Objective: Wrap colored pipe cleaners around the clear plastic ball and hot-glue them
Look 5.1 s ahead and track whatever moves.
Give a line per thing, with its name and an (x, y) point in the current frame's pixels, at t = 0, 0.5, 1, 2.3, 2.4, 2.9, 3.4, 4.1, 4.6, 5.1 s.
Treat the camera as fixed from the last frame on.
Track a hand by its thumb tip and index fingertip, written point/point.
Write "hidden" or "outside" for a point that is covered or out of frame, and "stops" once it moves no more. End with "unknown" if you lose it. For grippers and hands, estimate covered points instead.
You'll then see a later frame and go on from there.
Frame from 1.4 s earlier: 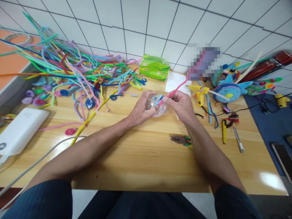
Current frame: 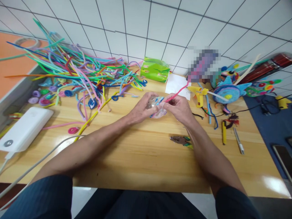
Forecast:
hot pink pipe cleaner: (185, 87) (185, 89) (184, 88) (183, 89) (182, 88) (181, 89) (179, 89) (178, 91) stops
left hand: (161, 106)/(158, 97) (160, 107)/(156, 96) (161, 107)/(157, 97) (160, 109)/(160, 95) (160, 110)/(160, 96) (160, 113)/(161, 96) (160, 114)/(161, 96) (161, 110)/(161, 96) (163, 115)/(162, 96) (156, 99)/(158, 102)
right hand: (159, 104)/(162, 104) (161, 104)/(163, 102) (161, 104)/(162, 103) (164, 101)/(165, 100) (165, 102)/(166, 100) (163, 103)/(166, 99) stops

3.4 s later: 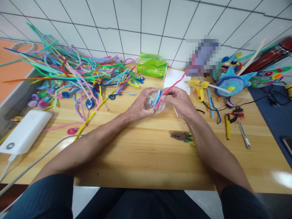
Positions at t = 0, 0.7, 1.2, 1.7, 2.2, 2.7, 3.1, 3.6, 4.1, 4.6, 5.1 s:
hot pink pipe cleaner: (177, 83) (175, 85) (174, 85) (174, 86) (173, 87) (173, 87) (173, 87) stops
left hand: (157, 110)/(158, 92) (159, 107)/(158, 92) (160, 111)/(159, 92) (152, 94)/(155, 97) (155, 99)/(154, 103) (162, 107)/(161, 109) (166, 119)/(162, 117) (159, 106)/(159, 99) (157, 107)/(160, 92) stops

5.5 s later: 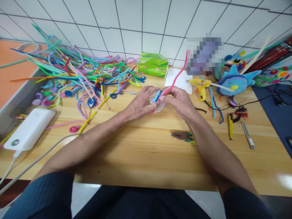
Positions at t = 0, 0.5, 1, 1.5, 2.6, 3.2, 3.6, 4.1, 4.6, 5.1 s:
hot pink pipe cleaner: (171, 88) (169, 89) (168, 89) (169, 89) (171, 89) (155, 85) (155, 89) (161, 90) stops
left hand: (158, 104)/(161, 91) (158, 106)/(162, 92) (159, 105)/(159, 93) (159, 107)/(160, 93) (158, 111)/(163, 93) (155, 94)/(155, 90) (156, 97)/(154, 96) (159, 103)/(158, 87) (159, 99)/(157, 91) (159, 102)/(157, 86)
right hand: (160, 98)/(162, 96) (161, 98)/(163, 96) (161, 97)/(163, 96) (162, 98)/(163, 96) (162, 98)/(164, 96) (159, 92)/(165, 88) (153, 107)/(154, 97) (159, 97)/(161, 91) (157, 98)/(157, 92) (158, 102)/(158, 91)

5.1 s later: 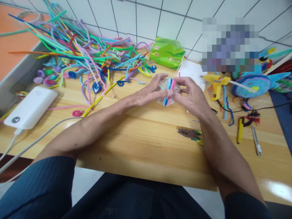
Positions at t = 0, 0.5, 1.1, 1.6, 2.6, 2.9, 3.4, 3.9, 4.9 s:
hot pink pipe cleaner: (173, 85) (177, 84) (176, 85) (176, 84) (177, 80) (179, 82) (178, 87) (178, 89) (177, 90)
left hand: (173, 94)/(170, 77) (172, 104)/(174, 79) (173, 104)/(176, 81) (172, 101)/(174, 80) (168, 101)/(174, 81) (168, 101)/(174, 81) (169, 105)/(174, 80) (169, 105)/(175, 81) (171, 102)/(175, 81)
right hand: (169, 95)/(170, 83) (172, 92)/(172, 84) (171, 94)/(172, 85) (168, 94)/(172, 85) (175, 84)/(176, 79) (171, 88)/(179, 67) (169, 92)/(173, 87) (167, 93)/(172, 90) (166, 93)/(173, 92)

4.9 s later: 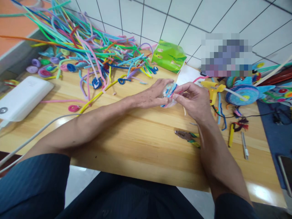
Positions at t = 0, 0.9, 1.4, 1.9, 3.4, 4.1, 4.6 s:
right hand: (168, 95)/(173, 94) (169, 92)/(174, 93) (171, 92)/(175, 91) (171, 94)/(174, 93) (172, 90)/(178, 88) stops

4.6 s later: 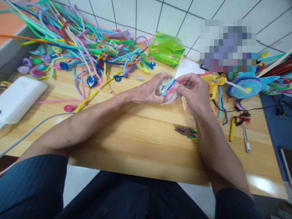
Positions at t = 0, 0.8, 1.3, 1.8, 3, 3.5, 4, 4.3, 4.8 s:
left hand: (168, 103)/(173, 79) (169, 99)/(172, 79) (172, 99)/(174, 80) (170, 98)/(173, 79) (171, 95)/(172, 82) (163, 109)/(175, 80) (164, 110)/(175, 79) (166, 109)/(175, 81) (167, 108)/(174, 80)

